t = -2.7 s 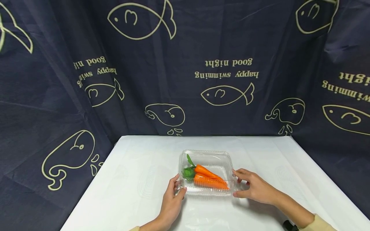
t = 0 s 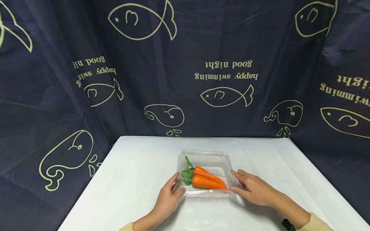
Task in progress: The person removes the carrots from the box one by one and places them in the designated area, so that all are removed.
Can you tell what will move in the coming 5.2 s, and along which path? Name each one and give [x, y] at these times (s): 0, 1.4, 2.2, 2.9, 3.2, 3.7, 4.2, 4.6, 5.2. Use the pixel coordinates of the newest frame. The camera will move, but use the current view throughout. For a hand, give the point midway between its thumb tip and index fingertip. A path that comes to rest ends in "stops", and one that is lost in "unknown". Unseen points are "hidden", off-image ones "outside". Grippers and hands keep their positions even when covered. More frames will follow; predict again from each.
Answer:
hinged lid of clear plastic box: [205, 167] [205, 163] [208, 157] [207, 145] [206, 141] [205, 139] [205, 136] stops
right hand: [232, 181] [231, 176] [234, 167] [235, 151] [232, 141] [231, 137] [229, 130] [229, 126] [229, 123]

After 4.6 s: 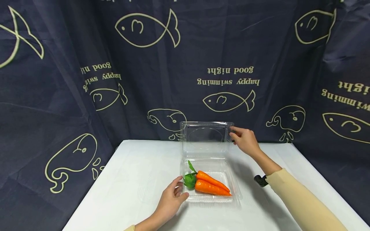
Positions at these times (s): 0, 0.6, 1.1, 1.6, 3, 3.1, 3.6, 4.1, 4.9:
hinged lid of clear plastic box: [206, 139] [206, 138] [205, 140] [206, 142] [205, 148] [205, 149] stops
right hand: [231, 131] [231, 127] [229, 129] [229, 133] [226, 140] [226, 140] [226, 143] [226, 146] [226, 147]

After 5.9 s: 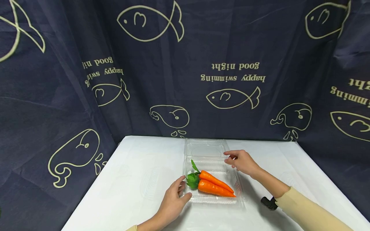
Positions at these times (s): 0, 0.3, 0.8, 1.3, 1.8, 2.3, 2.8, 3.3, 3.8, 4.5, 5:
orange carrot with green leaves: [210, 178] [210, 178] [210, 178] [210, 178] [210, 178] [209, 178] [205, 176] stops
right hand: [225, 159] [223, 164] [218, 171] [216, 175] [217, 182] [215, 183] [209, 181] [214, 182] stops

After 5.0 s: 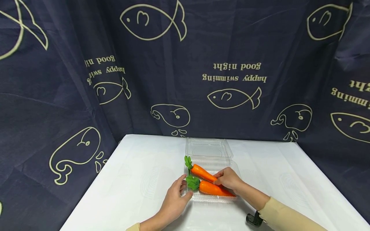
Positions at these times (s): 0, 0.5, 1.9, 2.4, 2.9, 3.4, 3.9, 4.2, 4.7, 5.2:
orange carrot with green leaves: [204, 174] [204, 173] [209, 171] [213, 168] [220, 161] [230, 153] [239, 149] [243, 146] [249, 145] [256, 147]
right hand: [214, 183] [215, 184] [219, 182] [226, 179] [233, 173] [242, 165] [249, 160] [253, 158] [257, 157] [265, 158]

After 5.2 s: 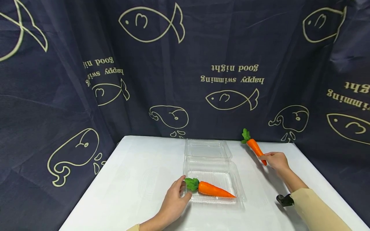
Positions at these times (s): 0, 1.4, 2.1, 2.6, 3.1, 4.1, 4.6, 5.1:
orange carrot with green leaves: [254, 148] [268, 155] [270, 157] [270, 156] [269, 156] [272, 157] stops
right hand: [263, 159] [278, 167] [280, 169] stops

